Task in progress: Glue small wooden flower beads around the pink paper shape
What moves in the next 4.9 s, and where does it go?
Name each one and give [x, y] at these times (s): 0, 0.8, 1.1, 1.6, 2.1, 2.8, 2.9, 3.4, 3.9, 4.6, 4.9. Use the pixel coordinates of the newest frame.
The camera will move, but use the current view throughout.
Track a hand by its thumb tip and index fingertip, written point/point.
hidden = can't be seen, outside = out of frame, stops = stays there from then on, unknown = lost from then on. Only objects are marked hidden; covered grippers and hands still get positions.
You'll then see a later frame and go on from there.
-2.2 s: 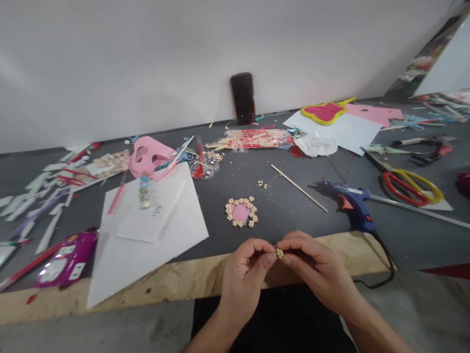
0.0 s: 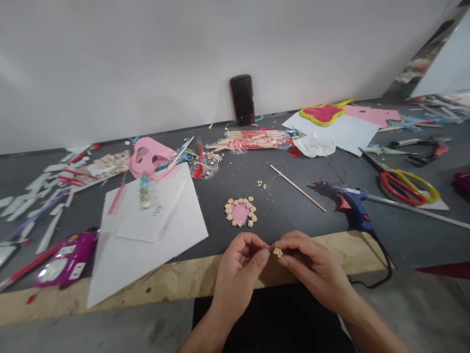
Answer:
small wooden flower bead: [278, 252] [294, 212] [300, 210] [313, 213] stops
blue hot glue gun: [352, 201] [352, 201] [352, 201] [352, 201] [352, 201] [352, 201] [352, 201] [352, 201] [352, 198] [375, 212] [347, 231]
tiny wooden petal piece: hidden hidden hidden hidden hidden hidden hidden hidden hidden [285, 243] [273, 233]
left hand: [267, 248]/[263, 248] [251, 193]/[256, 188] [258, 185]/[260, 187] [257, 183]/[260, 186] [316, 233]/[318, 239] [283, 223]/[286, 231] [279, 224]/[283, 231] [273, 228]/[277, 234] [269, 231]/[274, 236] [282, 241]/[281, 246] [274, 229]/[270, 232]
right hand: [281, 254]/[273, 250] [292, 214]/[288, 211] [294, 217]/[290, 207] [318, 217]/[314, 206] [327, 225]/[313, 218] [421, 205]/[358, 198] [427, 207]/[356, 199] [339, 228]/[336, 204] [344, 208]/[357, 213] [373, 222]/[349, 218] [342, 242]/[330, 244]

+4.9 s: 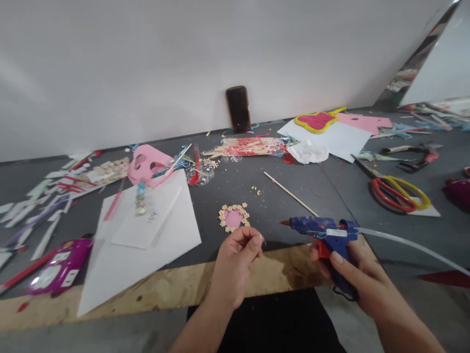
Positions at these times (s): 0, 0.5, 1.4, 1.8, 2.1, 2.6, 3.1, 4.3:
small wooden flower bead: [298, 220] [298, 220] [298, 220] [298, 220] [298, 220] [298, 220] [296, 221] [261, 261]
blue hot glue gun: [334, 237] [319, 244] [320, 247] [320, 247] [344, 229] [338, 201] [341, 206] [341, 206]
left hand: [263, 235]/[260, 238] [261, 231]/[258, 235] [262, 233]/[259, 237] [262, 233]/[259, 237] [261, 233]/[257, 237] [264, 238]/[260, 243] [269, 240]/[264, 243] [273, 260]/[260, 253]
right hand: [329, 249]/[319, 251] [317, 261]/[308, 264] [316, 264]/[308, 264] [317, 264]/[307, 265] [339, 238]/[325, 237] [340, 200]/[354, 216] [302, 222]/[296, 221] [279, 263]/[268, 259]

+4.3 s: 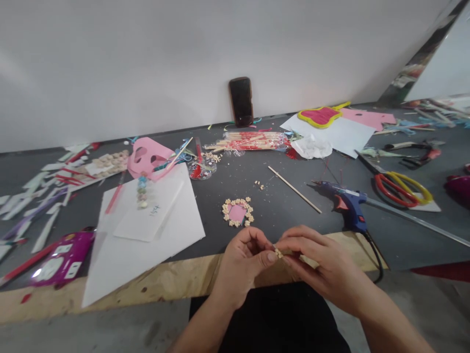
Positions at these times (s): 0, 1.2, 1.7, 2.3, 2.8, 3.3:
left hand: [281, 253]/[266, 245] [274, 246]/[261, 236] [276, 251]/[261, 232] stops
right hand: [286, 255]/[275, 251] [280, 255]/[270, 244] [283, 253]/[271, 249] [280, 256]/[269, 251] [280, 256]/[271, 251] [277, 254]/[271, 248]

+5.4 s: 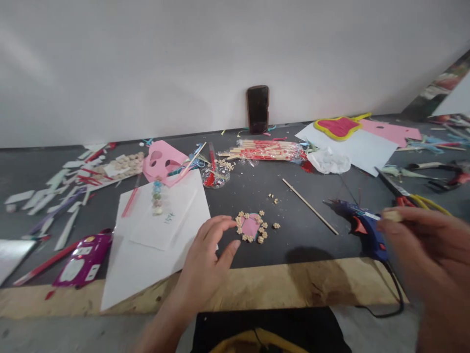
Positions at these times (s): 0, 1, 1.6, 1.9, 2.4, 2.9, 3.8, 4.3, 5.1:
left hand: [231, 238]/[232, 225] [241, 198]/[244, 200] [270, 209]/[268, 210] [230, 198]/[229, 201] [236, 211]/[237, 212] [243, 201]/[247, 198] [267, 203]/[269, 207] [248, 199]/[256, 202] [285, 205]/[285, 215]
right hand: [395, 226]/[396, 207] [403, 194]/[403, 200] [278, 211]/[268, 200] [288, 197]/[281, 193] [282, 187]/[276, 184] [258, 200]/[257, 203] [306, 186]/[306, 185] [285, 216]/[280, 216] [307, 208]/[300, 203]

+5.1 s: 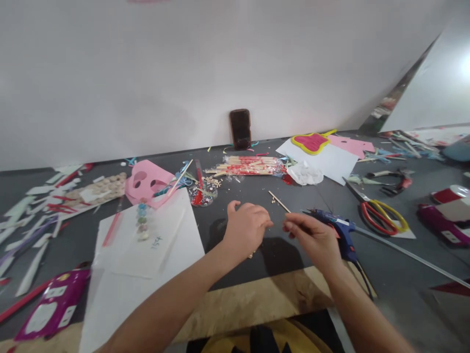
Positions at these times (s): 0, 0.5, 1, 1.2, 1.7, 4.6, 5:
left hand: [268, 219]/[269, 228] [268, 220]/[262, 228] [286, 219]/[288, 224] [279, 216]/[277, 226] [267, 233]/[271, 241] [250, 264]/[246, 240] [281, 287]/[288, 257]
right hand: [287, 221]/[282, 215] [279, 202]/[277, 206] [284, 219]/[278, 222] [286, 230]/[275, 222] [272, 239]/[274, 255] unknown

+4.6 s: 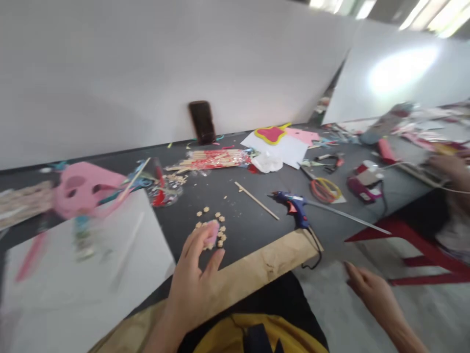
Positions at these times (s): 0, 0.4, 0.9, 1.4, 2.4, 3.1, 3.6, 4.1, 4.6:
left hand: [218, 248]/[214, 227] [250, 262]/[254, 234] [219, 253]/[227, 243] [166, 242]/[158, 220] [205, 253]/[193, 222] [206, 256]/[207, 228] [212, 262]/[215, 240] [216, 252]/[218, 238] [217, 254]/[219, 240]

